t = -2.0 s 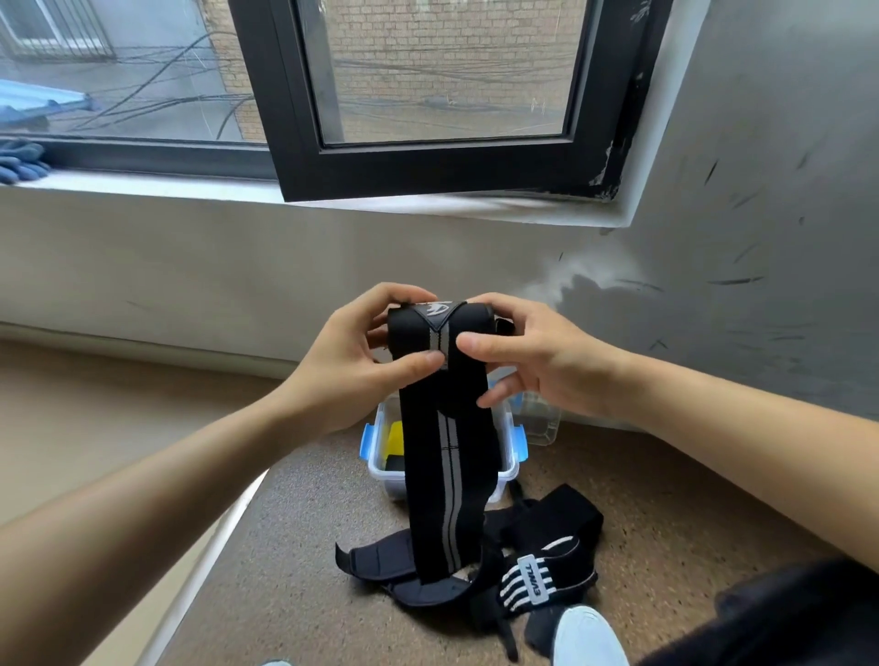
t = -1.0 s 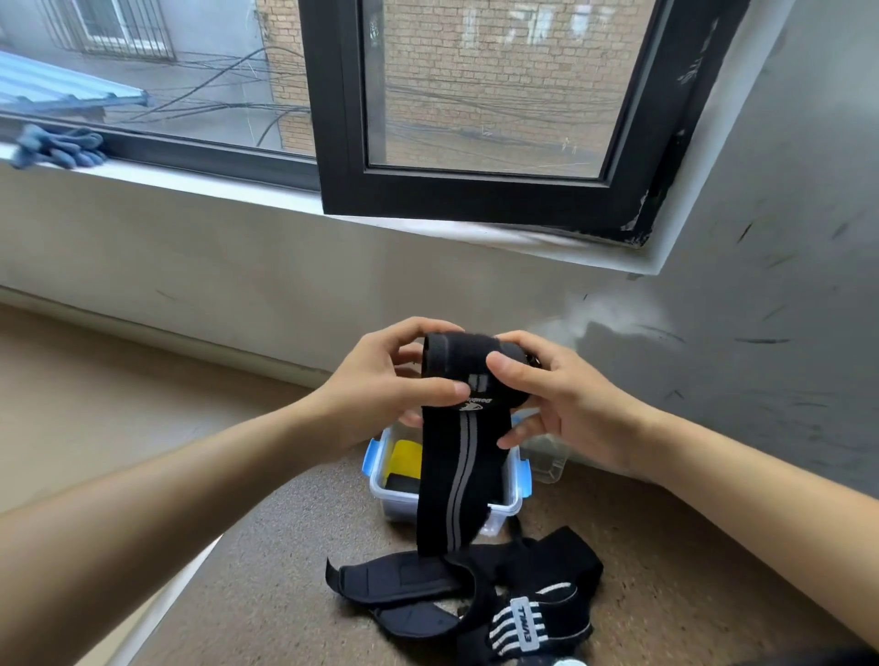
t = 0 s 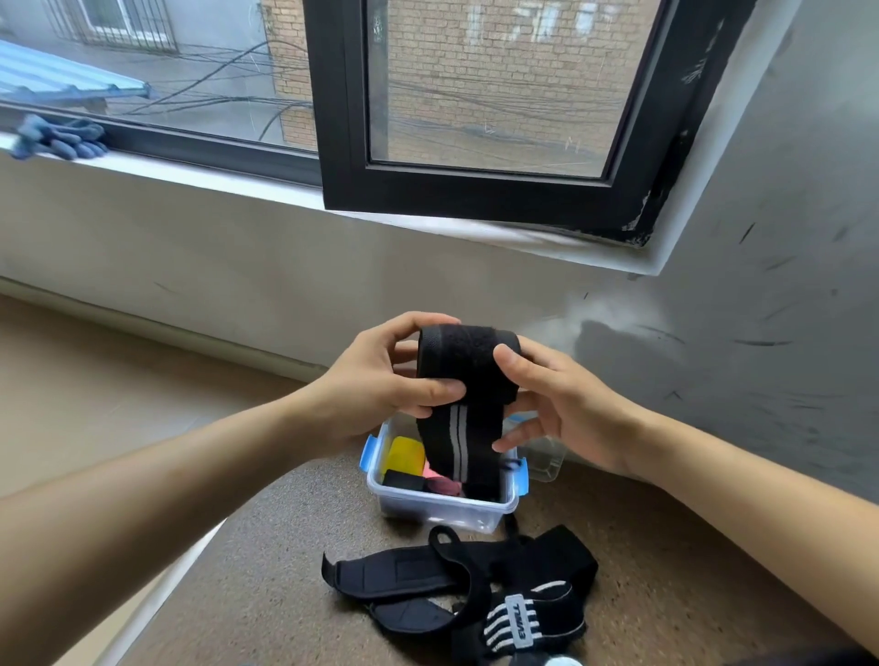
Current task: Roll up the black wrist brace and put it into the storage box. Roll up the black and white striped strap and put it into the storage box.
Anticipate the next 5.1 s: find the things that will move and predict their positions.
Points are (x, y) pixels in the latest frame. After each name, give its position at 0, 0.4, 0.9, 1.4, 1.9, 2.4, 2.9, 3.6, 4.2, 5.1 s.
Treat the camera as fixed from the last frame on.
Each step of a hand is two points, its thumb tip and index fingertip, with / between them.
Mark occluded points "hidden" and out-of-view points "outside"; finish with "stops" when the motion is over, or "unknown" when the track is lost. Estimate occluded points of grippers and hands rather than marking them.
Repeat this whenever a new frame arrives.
black wrist brace with grey stripes: (464, 384) (466, 385) (457, 380) (477, 378) (469, 368) (468, 416) (465, 448) (453, 495) stops
black padded strap with K logo: (442, 615) (442, 615) (442, 615) (442, 615) (442, 615) (442, 615) (442, 615) (442, 615) (442, 615) (463, 590)
left hand: (454, 395)/(462, 333) (463, 365)/(467, 350) (461, 385)/(453, 339) (466, 392)/(464, 344) (465, 396)/(455, 334) (462, 425)/(464, 388) (456, 459)/(448, 418) (423, 493)/(423, 492) (425, 496)/(426, 488) (457, 593)/(448, 593)
right hand: (491, 353)/(466, 354) (494, 366)/(478, 340) (493, 362)/(469, 353) (493, 381)/(487, 340) (495, 356)/(470, 353) (487, 438)/(478, 391) (468, 454)/(464, 427) (460, 504)/(447, 485) (475, 482)/(462, 480) (564, 624)/(570, 617)

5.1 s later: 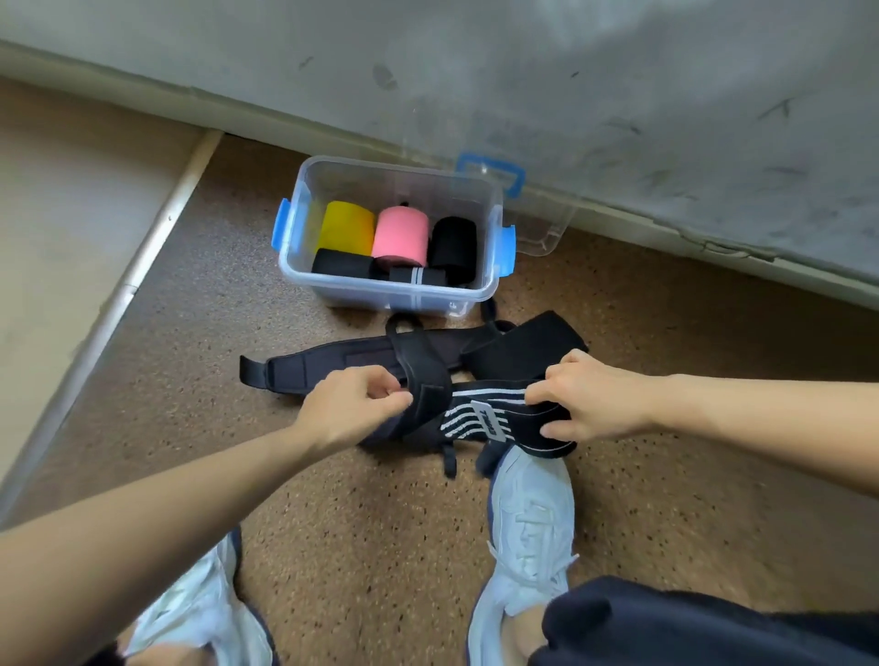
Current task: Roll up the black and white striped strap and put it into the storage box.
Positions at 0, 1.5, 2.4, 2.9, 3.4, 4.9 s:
black and white striped strap: (511, 402) (492, 387) (519, 395) (559, 392) (489, 346) (345, 244)
black padded strap with K logo: (419, 391) (373, 398) (285, 455) stops
left hand: (409, 398)/(400, 394) (366, 371)/(358, 375) (468, 363)/(457, 332) (470, 366)/(476, 353) (312, 229)/(342, 223) outside
right hand: (540, 423)/(548, 414) (407, 407)/(407, 406) (565, 399)/(571, 403) (646, 339)/(662, 339) (513, 230)/(544, 248) unknown

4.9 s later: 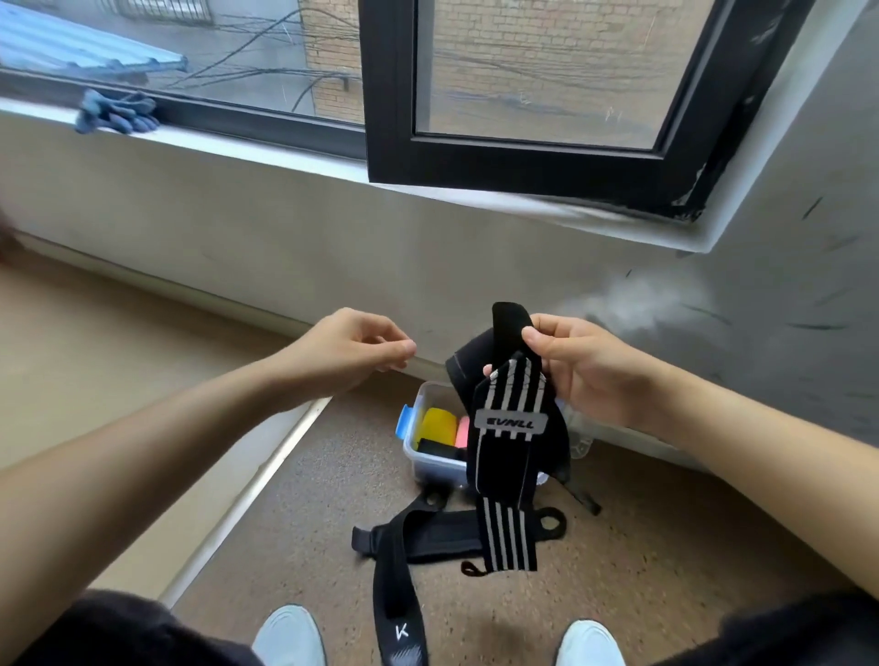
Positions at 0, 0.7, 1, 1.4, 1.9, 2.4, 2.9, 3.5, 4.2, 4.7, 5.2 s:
black and white striped strap: (508, 433) (508, 393) (502, 412) (504, 409) (527, 399) (521, 400) (517, 401) (520, 390) (519, 394) (532, 385) (565, 453)
left hand: (412, 344)/(413, 356) (463, 308)/(465, 319) (453, 306)/(454, 306) (466, 322)/(472, 340) (481, 324)/(473, 319) (496, 324)/(481, 326) (509, 348)/(484, 326) (516, 331)/(503, 331) (488, 315)/(504, 327) (468, 310)/(456, 334) (465, 458)/(474, 451)
right hand: (519, 338)/(492, 345) (537, 328)/(509, 331) (523, 352)/(503, 351) (527, 354)/(513, 355) (535, 310)/(530, 316) (534, 310)/(533, 318) (523, 312)/(544, 314) (512, 342)/(521, 326) (519, 330)/(522, 315) (536, 338)/(522, 315) (572, 376)/(561, 374)

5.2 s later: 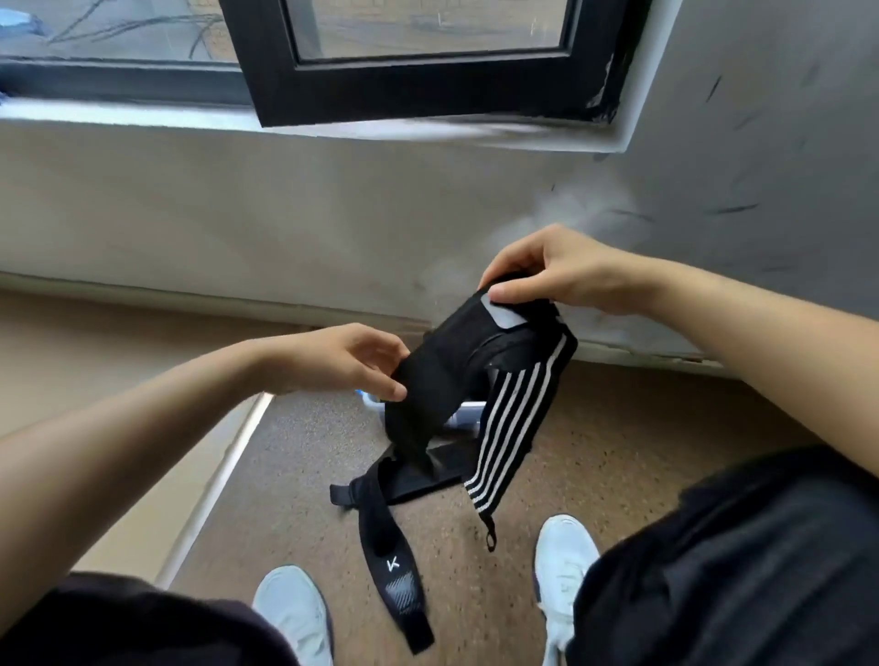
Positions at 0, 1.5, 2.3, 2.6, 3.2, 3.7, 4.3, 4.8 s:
black and white striped strap: (497, 371) (465, 329) (442, 345) (406, 362) (417, 373) (416, 370) (410, 361) (418, 365)
left hand: (402, 395)/(412, 387) (440, 346)/(446, 234) (419, 275)/(426, 242) (404, 272)/(409, 260) (407, 267)/(419, 271) (407, 266)/(421, 267) (405, 267)/(408, 246) (407, 260)/(412, 265)
right hand: (492, 294)/(483, 295) (471, 223)/(450, 254) (448, 266)/(440, 277) (438, 249)/(420, 239) (427, 256)/(417, 260) (435, 277)/(422, 255) (432, 247)/(422, 254) (434, 282)/(417, 250)

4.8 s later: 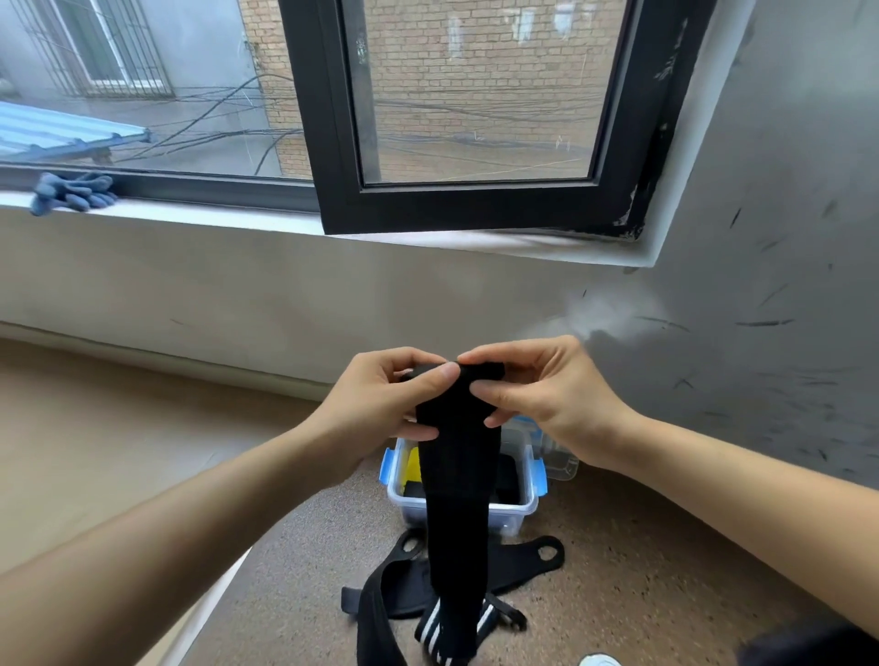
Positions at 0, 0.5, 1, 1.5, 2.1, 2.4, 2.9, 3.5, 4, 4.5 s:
black and white striped strap: (459, 478) (451, 474) (475, 471) (469, 454) (493, 443) (471, 446) (478, 441) (483, 439) (479, 444) (489, 448)
left hand: (453, 373)/(457, 376) (446, 382)/(445, 364) (474, 362)/(467, 365) (470, 366)/(472, 348) (483, 351)/(483, 344) (478, 353)/(479, 337) (475, 367)/(473, 332) (475, 355)/(480, 347) (474, 372)/(474, 333) (474, 344)/(482, 345)
right hand: (478, 394)/(463, 365) (485, 369)/(463, 368) (497, 375)/(483, 355) (500, 365)/(486, 330) (510, 350)/(498, 328) (502, 366)/(490, 320) (496, 341)/(482, 339) (495, 361)/(488, 333) (504, 340)/(484, 337) (496, 365)/(491, 336)

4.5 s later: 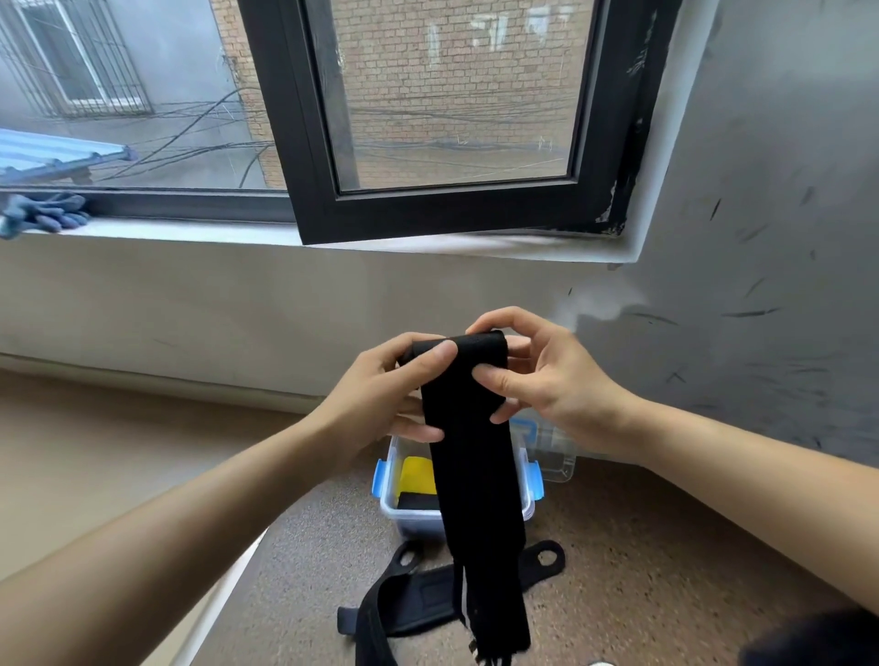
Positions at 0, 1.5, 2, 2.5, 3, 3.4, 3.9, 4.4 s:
black and white striped strap: (474, 460) (454, 454) (456, 449) (459, 448) (450, 445) (461, 433) (447, 433) (458, 430)
left hand: (452, 352)/(462, 352) (453, 359)/(467, 365) (458, 395)/(455, 354) (455, 368)/(463, 376) (448, 393)/(452, 350) (451, 406)/(452, 334) (452, 377)/(447, 352) (450, 402)/(444, 341)
right hand: (477, 372)/(471, 342) (471, 388)/(463, 357) (470, 362)/(455, 374) (464, 403)/(454, 365) (470, 358)/(441, 379) (469, 368)/(451, 362) (467, 399)/(454, 349) (463, 357)/(444, 362)

